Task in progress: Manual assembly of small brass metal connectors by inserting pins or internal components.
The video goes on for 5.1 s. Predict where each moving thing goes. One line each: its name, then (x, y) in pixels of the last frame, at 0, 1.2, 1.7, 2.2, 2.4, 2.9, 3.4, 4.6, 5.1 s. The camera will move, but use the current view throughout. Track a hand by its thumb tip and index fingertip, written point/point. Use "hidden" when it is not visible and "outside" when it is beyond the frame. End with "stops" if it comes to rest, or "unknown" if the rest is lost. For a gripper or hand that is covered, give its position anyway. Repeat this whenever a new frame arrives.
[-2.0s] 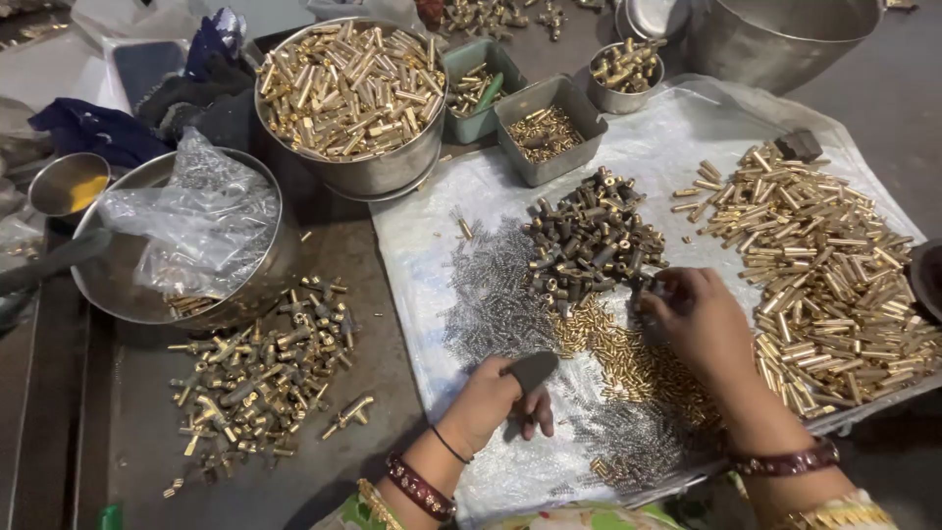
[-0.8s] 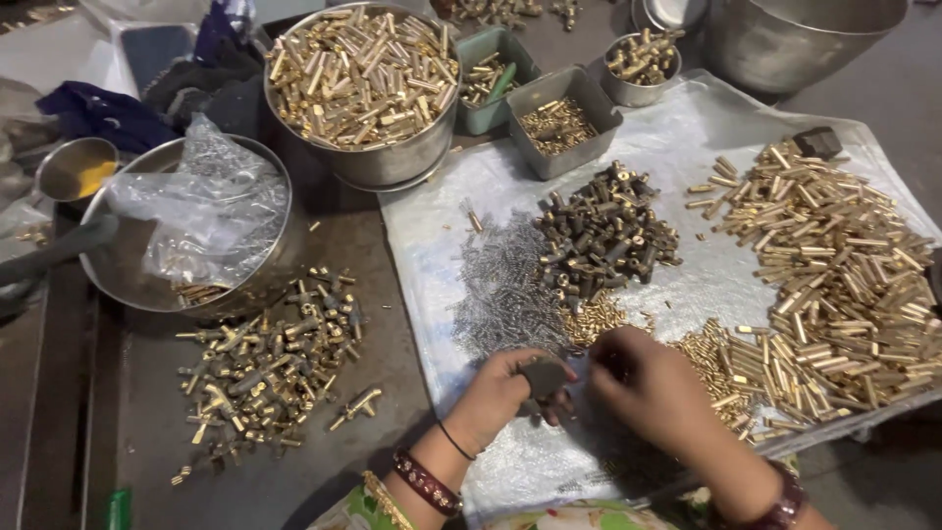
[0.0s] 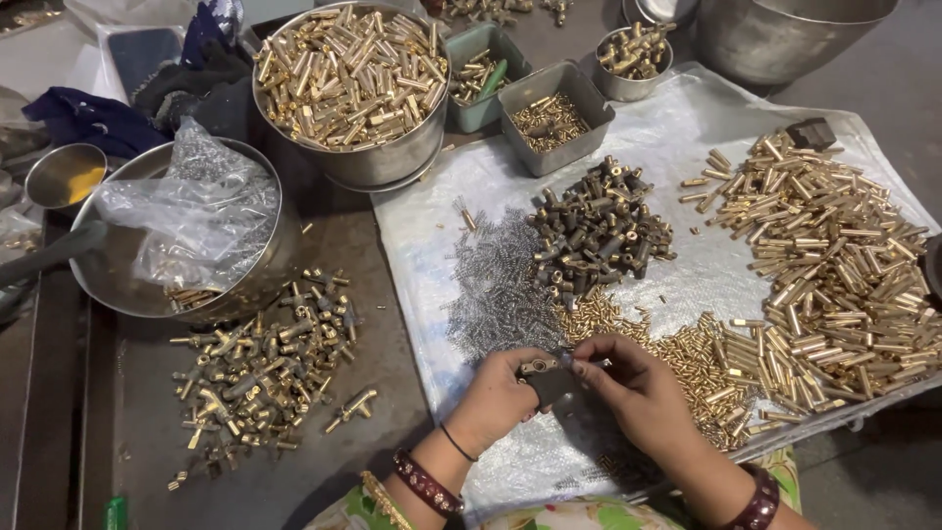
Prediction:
dark brass T-connector: (537, 365) (547, 360) (557, 367) (555, 368) (558, 371) (538, 411) (542, 397) stops
left hand: (553, 388)/(564, 376) (557, 384)/(574, 364) (547, 397)/(561, 361) (550, 397)/(571, 371) (549, 401)/(568, 368) (561, 372)/(571, 390) (553, 362)/(565, 393) stops
right hand: (583, 373)/(577, 359) (638, 340)/(629, 315) (587, 353)/(580, 339) (583, 358)/(574, 347) (588, 350)/(580, 339) (573, 386)/(568, 353) (644, 343)/(644, 328) (658, 333)/(653, 314) (633, 319)/(630, 303)

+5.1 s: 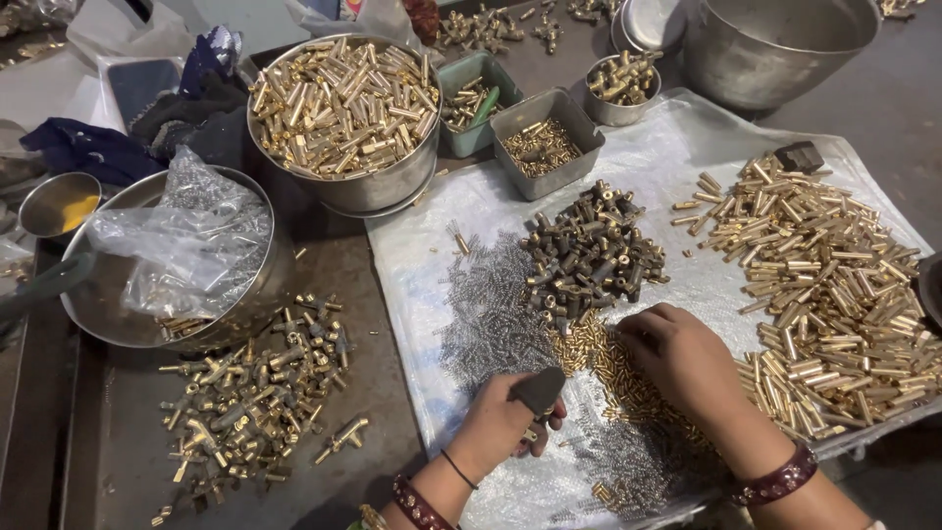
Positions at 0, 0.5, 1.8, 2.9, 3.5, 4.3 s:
dark brass T-connector: (537, 425) (535, 418) (548, 423) (548, 410) (549, 406) (538, 439)
dark brass T-connector: hidden hidden hidden (645, 290) (554, 358) (555, 384)
left hand: (551, 390)/(557, 412) (548, 383)/(559, 413) (555, 357)/(573, 386) (559, 347)/(584, 370) (564, 376)/(587, 355) (563, 405)/(581, 393)
right hand: (627, 343)/(624, 326) (616, 343)/(621, 328) (583, 400)/(584, 381) (651, 315)/(650, 286) (633, 369)/(621, 344) (609, 382)/(596, 355)

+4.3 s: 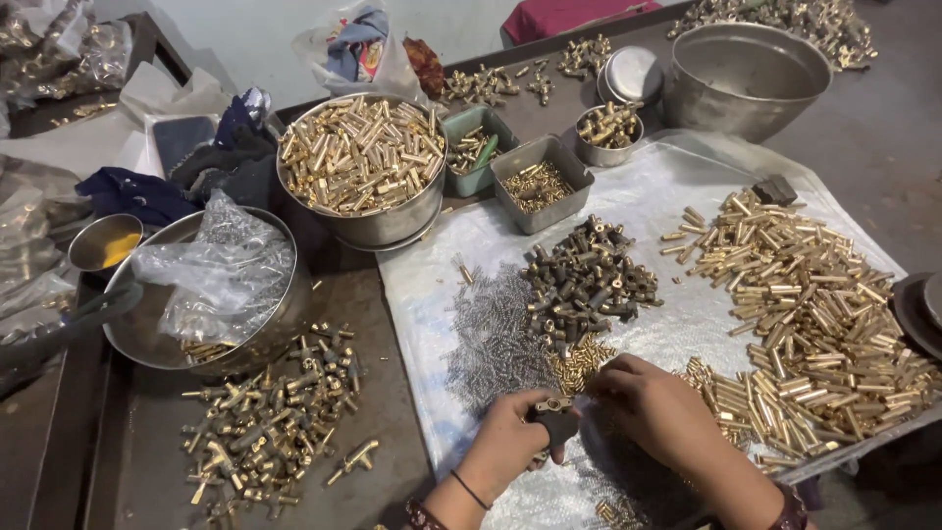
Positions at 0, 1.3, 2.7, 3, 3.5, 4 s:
dark brass T-connector: (552, 405) (557, 416) (570, 431) (564, 438) (556, 410) (553, 410)
left hand: (560, 424)/(577, 413) (568, 437)/(584, 421) (580, 450)/(588, 417) (574, 450)/(583, 420) (574, 427)/(583, 414) (557, 438)/(584, 413)
right hand: (602, 402)/(589, 377) (606, 432)/(596, 414) (590, 428)/(592, 411) (584, 437)/(586, 425) (699, 394)/(708, 372) (711, 380)/(716, 359)

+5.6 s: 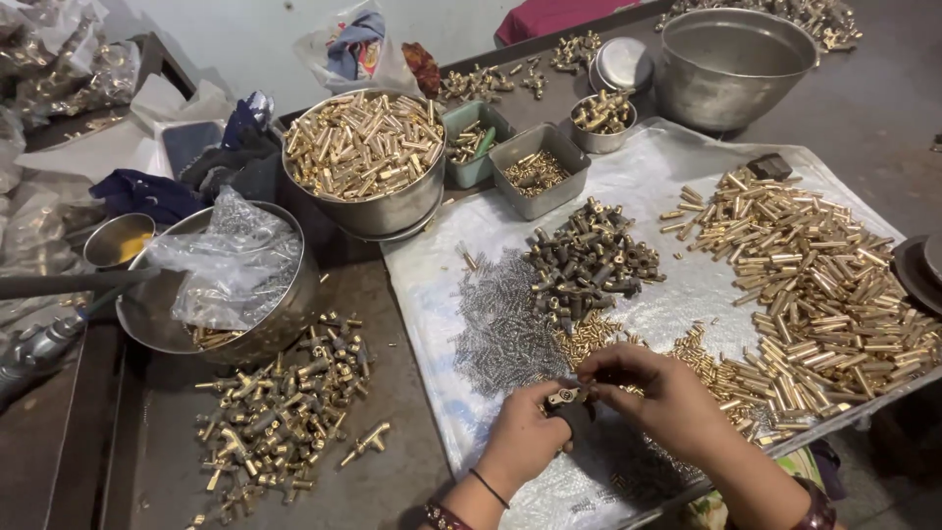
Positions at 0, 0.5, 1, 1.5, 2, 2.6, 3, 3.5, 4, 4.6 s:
dark brass T-connector: (562, 396) (565, 403) (551, 439) (548, 443) (548, 448) (543, 401) (532, 409) (540, 401) (579, 419) (556, 405)
left hand: (565, 424)/(584, 393) (574, 425)/(587, 406) (558, 393)/(573, 408) (556, 407)/(564, 420) (553, 398)/(568, 414) (532, 345)/(566, 386) (527, 362)/(555, 397) (532, 338)/(564, 379) (576, 353)/(590, 377) (557, 357)/(573, 374)
right hand: (595, 394)/(582, 369) (589, 382)/(582, 365) (585, 400)/(581, 372) (580, 414)/(569, 376) (582, 405)/(577, 374) (723, 349)/(715, 335) (703, 338)/(700, 324) (616, 363)/(610, 347) (613, 388)/(614, 366) (591, 384)/(587, 365)

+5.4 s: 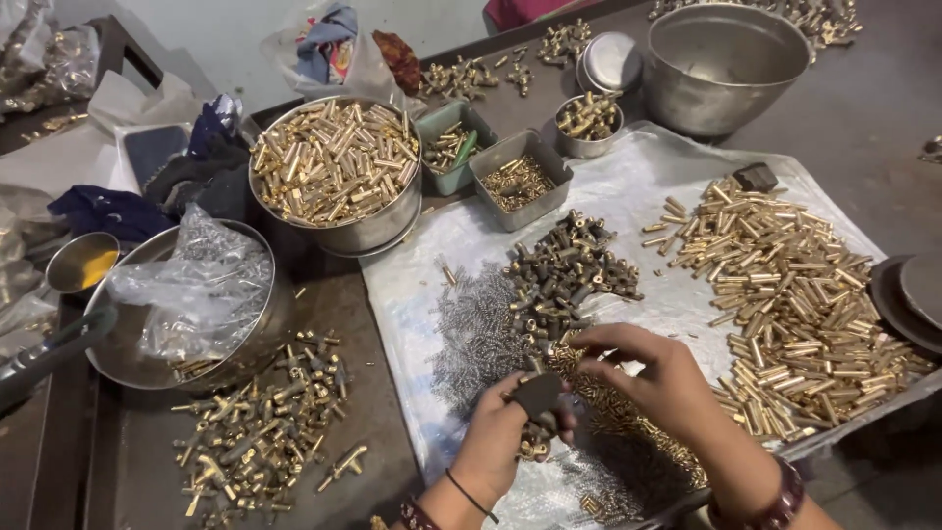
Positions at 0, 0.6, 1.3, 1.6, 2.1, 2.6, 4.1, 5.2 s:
dark brass T-connector: (536, 439) (510, 438) hidden hidden hidden hidden hidden hidden
dark brass T-connector: (565, 358) (511, 368) (541, 433) (546, 438) (556, 434) (554, 431) (549, 432) (520, 451)
left hand: (544, 377)/(562, 390) (514, 388)/(525, 368) (551, 449)/(561, 419) (557, 455)/(563, 430) (563, 459)/(580, 437) (574, 449)/(574, 441) (565, 450)/(576, 427) (532, 403)/(551, 412)
right hand: (590, 369)/(578, 340) (561, 471)/(553, 459) (577, 439)/(564, 420) (578, 442)/(575, 425) (741, 325)/(721, 308) (727, 314)/(727, 301) (578, 414)/(570, 402) (595, 353)/(603, 343)

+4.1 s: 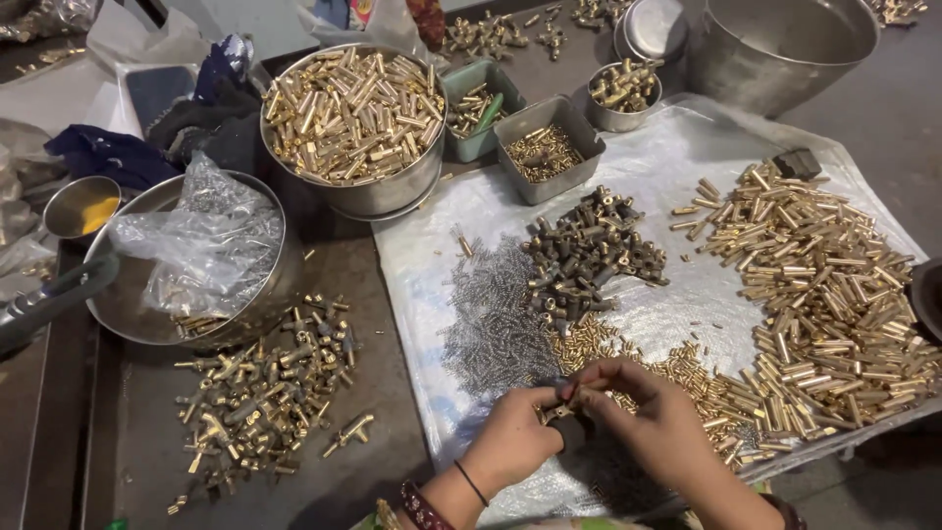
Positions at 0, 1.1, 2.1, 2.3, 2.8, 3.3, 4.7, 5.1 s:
dark brass T-connector: (556, 412) (526, 429) (536, 430) (543, 435) (549, 431) (533, 425) stops
left hand: (572, 431)/(584, 409) (541, 382)/(560, 393) (551, 377)/(569, 407) (557, 388)/(572, 413) (553, 369)/(577, 408) (536, 373)/(559, 392) (534, 370)/(556, 395) (529, 362)/(555, 392)
right hand: (590, 397)/(582, 384) (610, 336)/(618, 326) (653, 324)/(653, 311) (632, 327)/(635, 315) (603, 326)/(617, 318) (592, 363)/(590, 354) (636, 318)/(648, 312) (590, 399)/(583, 379)

